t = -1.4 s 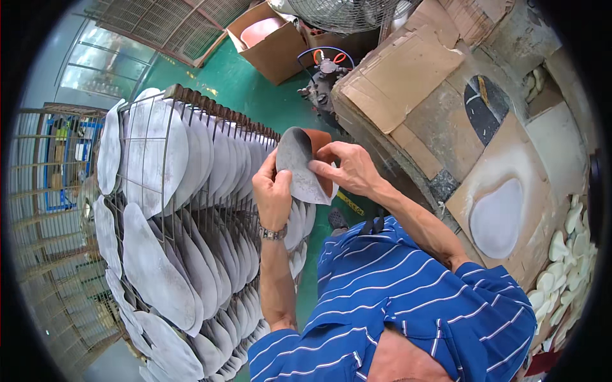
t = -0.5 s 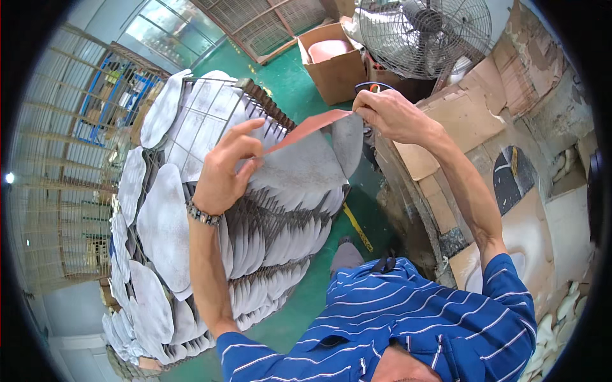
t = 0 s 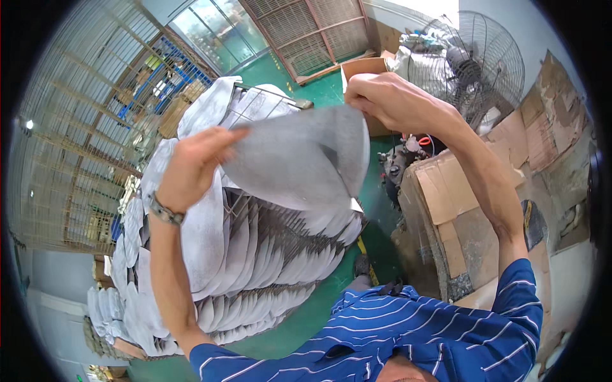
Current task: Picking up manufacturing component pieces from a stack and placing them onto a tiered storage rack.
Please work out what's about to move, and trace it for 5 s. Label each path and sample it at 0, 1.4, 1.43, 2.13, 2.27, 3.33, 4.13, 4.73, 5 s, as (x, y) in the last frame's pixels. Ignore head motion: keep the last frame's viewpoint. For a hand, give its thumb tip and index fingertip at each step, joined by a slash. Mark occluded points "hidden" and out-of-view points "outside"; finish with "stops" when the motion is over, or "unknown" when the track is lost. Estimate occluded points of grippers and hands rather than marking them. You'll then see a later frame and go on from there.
gray saddle-shaped cover piece: (301, 158) (250, 125) (244, 127) (237, 133) stops
hinged wire rack shelf: (91, 134) (91, 134) (91, 134) (93, 103) (96, 107) (168, 191) hidden hidden hidden
left hand: (226, 157)/(243, 136) (206, 125)/(207, 112) (204, 126)/(201, 112) (180, 148)/(178, 134) (170, 173)/(163, 161) (301, 267)/(304, 250) (440, 290)/(446, 291) (478, 328)/(476, 324) (501, 329)/(502, 325)
right hand: (360, 102)/(360, 100) (263, 53)/(268, 58) (256, 50)/(261, 55) (163, 28)/(172, 15) (155, 37)/(163, 22) (291, 10)/(285, 17) (473, 324)/(480, 328) (478, 333)/(480, 335) (481, 344)/(485, 349)

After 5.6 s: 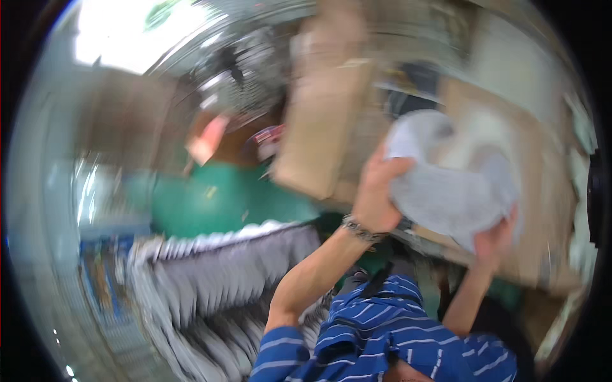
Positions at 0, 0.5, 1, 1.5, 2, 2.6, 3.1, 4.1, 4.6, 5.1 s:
gray saddle-shaped cover piece: (447, 186) (205, 196) (99, 254) (98, 250) (121, 269) (153, 260) (145, 273) hidden hidden hidden
gray saddle-shaped cover piece: (497, 172) (497, 172) (497, 172) (497, 172) (497, 172) (497, 172) (497, 172) (497, 172) (489, 204) (487, 207)
left hand: (411, 158)/(418, 136) (133, 180)/(134, 174) (83, 261)/(82, 253) (88, 259)/(86, 256) (113, 275)/(110, 269) (134, 288)/(135, 283) (134, 294)/(129, 290) (303, 287)/(312, 278) (460, 223)/(455, 219) (439, 233)/(449, 220)
right hand: (511, 206)/(496, 187) (325, 125)/(308, 115) (93, 238)/(95, 233) (84, 232)/(85, 230) (117, 277)/(120, 272) (149, 304)/(140, 295) (223, 257)/(222, 242) (454, 232)/(466, 229) stops

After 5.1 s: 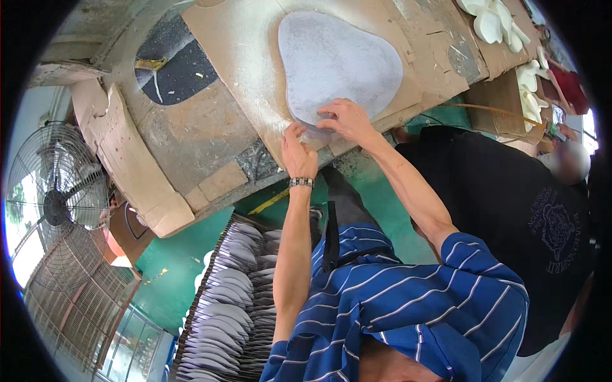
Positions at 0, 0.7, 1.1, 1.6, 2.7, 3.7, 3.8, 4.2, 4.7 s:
gray saddle-shaped cover piece: (335, 67) (339, 64) (332, 60) (302, 34) outside outside outside outside outside
left hand: (301, 146)/(297, 124) (324, 113)/(306, 106) (319, 122)/(315, 104) (315, 42)/(324, 39) outside outside outside outside outside
right hand: (322, 125)/(324, 113) (328, 109)/(330, 116) (353, 71)/(354, 75) (334, 42)/(334, 39) outside outside outside outside (225, 347)/(231, 345)

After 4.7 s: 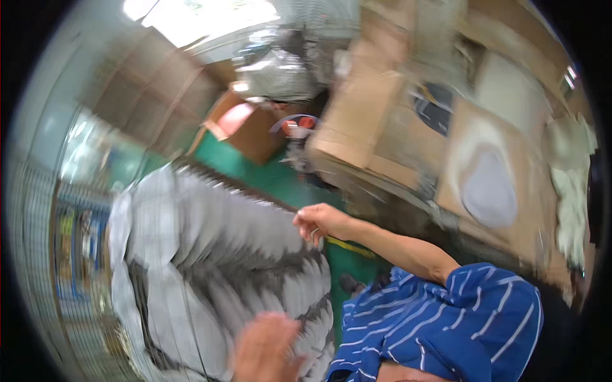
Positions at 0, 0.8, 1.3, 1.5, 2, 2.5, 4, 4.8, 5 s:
gray saddle-shaped cover piece: (489, 186) (489, 186) (502, 184) (505, 182) (526, 154) (453, 77) (141, 367) hidden hidden
left hand: (298, 353)/(286, 325) (421, 221)/(422, 211) (465, 204)/(467, 197) (473, 200)/(473, 191) (498, 149)/(501, 144) (382, 113)/(389, 93) outside (182, 303)/(184, 283) (343, 257)/(355, 235)
right hand: (306, 217)/(305, 225) (428, 264)/(429, 264) (440, 256)/(439, 255) (452, 233)/(458, 224) (472, 212)/(485, 205) (439, 211)/(439, 200) (132, 345)/(139, 341) (314, 283)/(310, 276) (372, 256)/(369, 252)

